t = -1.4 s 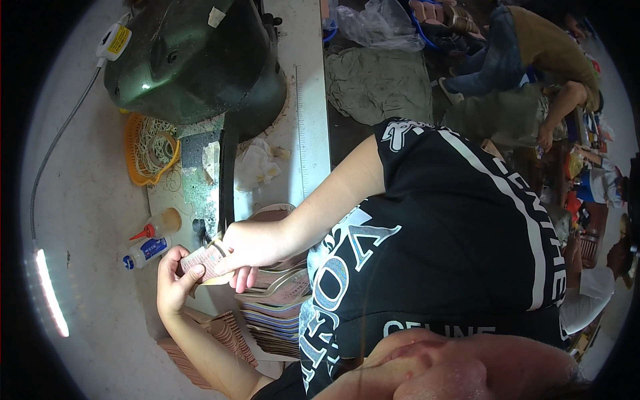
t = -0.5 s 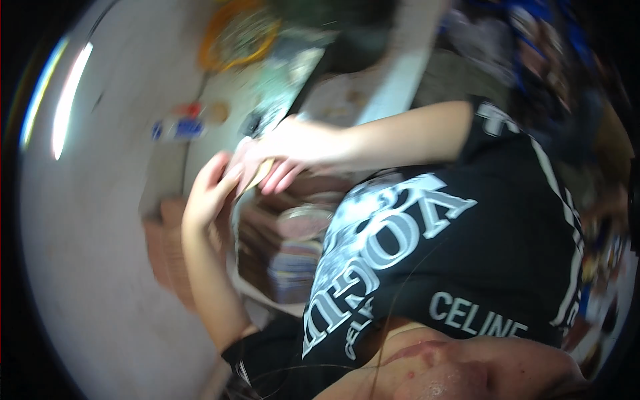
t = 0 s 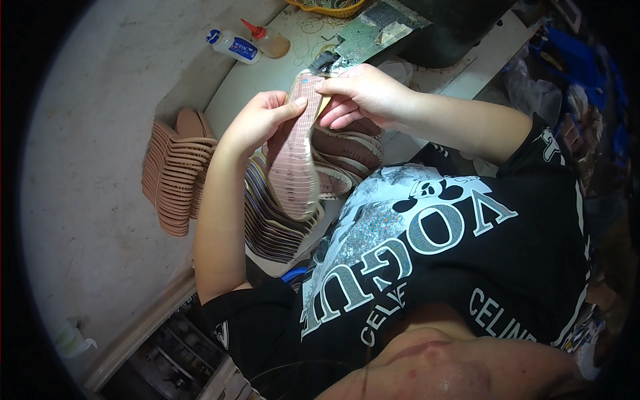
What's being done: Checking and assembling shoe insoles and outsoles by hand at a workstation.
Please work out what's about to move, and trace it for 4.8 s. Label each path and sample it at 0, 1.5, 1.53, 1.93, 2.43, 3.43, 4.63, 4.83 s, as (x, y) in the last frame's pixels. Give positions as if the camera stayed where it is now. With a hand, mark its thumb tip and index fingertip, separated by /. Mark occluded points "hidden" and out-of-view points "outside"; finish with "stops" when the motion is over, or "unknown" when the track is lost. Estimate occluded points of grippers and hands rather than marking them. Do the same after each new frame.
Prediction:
pink insole with cream edge binding: (295, 148) (308, 178) (307, 179) (296, 172) (311, 177) stops
pink insole with cream edge binding: hidden hidden hidden hidden hidden (299, 137) (329, 96) (328, 93)
left hand: (304, 97)/(301, 112) (310, 169)/(229, 154) (304, 170)/(227, 155) (304, 198)/(289, 196) (295, 188)/(284, 188) (302, 144)/(301, 125) (308, 68)/(301, 74) (304, 64)/(294, 75)
right hand: (319, 84)/(316, 101) (342, 152)/(335, 178) (341, 152)/(334, 178) (336, 173)/(313, 148) (357, 178)/(326, 171) (350, 129)/(319, 145) (365, 116)/(351, 117) (362, 121)/(351, 124)

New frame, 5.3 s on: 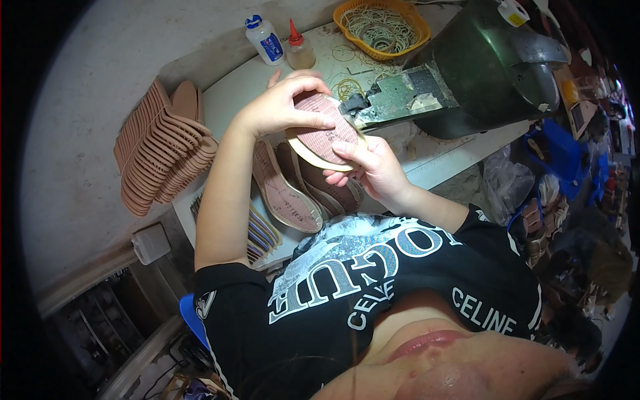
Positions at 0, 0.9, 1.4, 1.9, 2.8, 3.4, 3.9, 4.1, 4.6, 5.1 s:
pink insole with cream edge binding: (322, 130) (301, 148) (299, 166) (348, 170) (329, 131) (312, 111) (316, 120) (316, 120) (307, 133) (291, 159)
left hand: (326, 113)/(319, 87) (315, 129)/(300, 132) (312, 126)/(296, 140) (328, 129)/(323, 159) (304, 83)/(292, 111) (310, 107)/(306, 87) (319, 111)/(308, 107) (318, 113)/(306, 112) (316, 123)/(296, 123) (320, 128)/(306, 131)
right hand: (342, 144)/(328, 154) (345, 128)/(331, 148) (342, 123)/(327, 137) (346, 150)/(342, 149) (350, 165)/(341, 174) (330, 129)/(318, 140) (344, 120)/(332, 136) (344, 120)/(332, 136) (348, 117)/(334, 134) (345, 121)/(334, 132)

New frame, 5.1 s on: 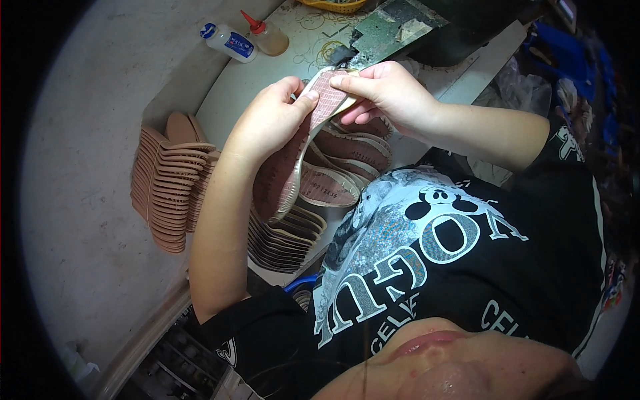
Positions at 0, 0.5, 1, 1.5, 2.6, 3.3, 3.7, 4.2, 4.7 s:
pink insole with cream edge binding: (298, 140) (310, 159) (380, 135) (369, 104) (359, 204) (330, 198) (320, 199) (328, 181) (334, 158)
left hand: (315, 97)/(304, 107) (319, 96)/(316, 110) (336, 94)/(332, 120) (317, 80)/(308, 109) (329, 164)/(361, 166) (301, 178)/(303, 161) (309, 189)/(321, 168) (333, 178)/(336, 168) (329, 148)/(338, 145)
right hand: (336, 78)/(331, 96) (334, 81)/(331, 94) (336, 82)/(336, 95) (400, 107)/(395, 111) (365, 214)/(374, 222) (360, 217)/(361, 203) (355, 199)/(354, 188) (369, 184)/(371, 173) (366, 148)/(367, 138)

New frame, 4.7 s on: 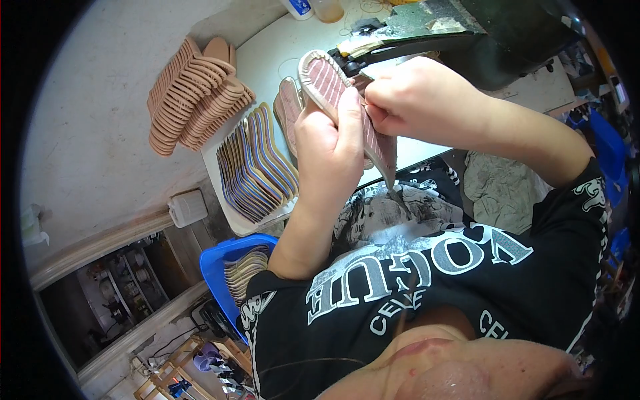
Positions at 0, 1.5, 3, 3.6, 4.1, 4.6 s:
pink insole with cream edge binding: (348, 108) (303, 98) (307, 131) stops
pink insole with cream edge binding: hidden hidden hidden hidden (313, 91) (340, 96)
left hand: (346, 93)/(358, 99) (266, 70)/(267, 63) (298, 163)/(289, 138) (304, 163)/(293, 158) (334, 157)/(324, 163) (320, 74)/(326, 61)
right hand: (385, 115)/(390, 107) (373, 139)/(369, 141) (374, 155)/(372, 160) (365, 167)/(362, 169) (328, 120)/(313, 123) (366, 87)/(342, 112)

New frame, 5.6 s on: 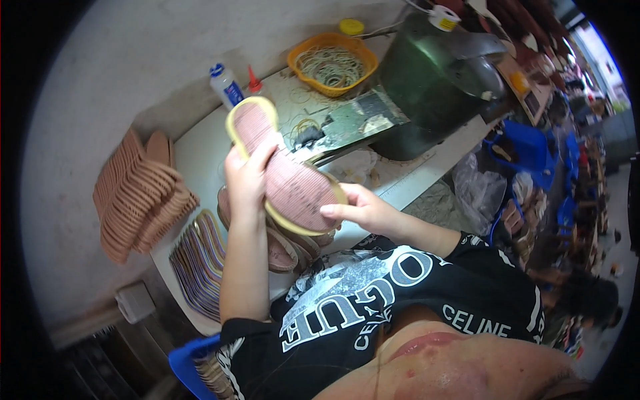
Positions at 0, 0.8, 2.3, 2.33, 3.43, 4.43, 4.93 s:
pink insole with cream edge binding: (283, 172) (292, 160) (266, 185) (264, 185) (302, 190) (284, 158) (277, 163)
left hand: (270, 141)/(266, 133) (281, 122)/(270, 133) (274, 159)/(257, 164) (273, 158)/(256, 164) (283, 165)/(268, 182) (284, 155)/(269, 143) (275, 161)/(263, 154)
right hand: (324, 212)/(309, 203) (319, 199)/(309, 200) (300, 152)/(289, 168) (299, 153)/(289, 168) (325, 227)/(316, 227) (301, 168)/(289, 180) (304, 169)/(289, 179)

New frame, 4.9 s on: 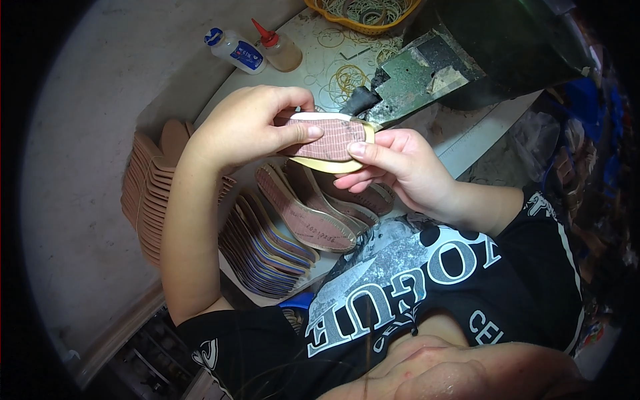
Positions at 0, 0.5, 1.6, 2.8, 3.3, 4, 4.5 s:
pink insole with cream edge binding: (320, 140) (305, 162) (368, 157) (298, 209) (304, 205) hidden hidden
pink insole with cream edge binding: hidden hidden hidden hidden (250, 227) (288, 229) (331, 174)
left hand: (316, 136)/(298, 125) (320, 144)/(304, 151) (325, 108)/(304, 149) (274, 222)/(261, 225) (240, 232)/(234, 230) (253, 237)/(254, 200) (329, 149)/(316, 140)
right hand: (358, 145)/(338, 156) (357, 131)/(340, 150) (399, 172)/(386, 167) (338, 230)/(315, 196) (341, 243)/(329, 224) (323, 275)/(325, 254) (371, 207)/(368, 214)

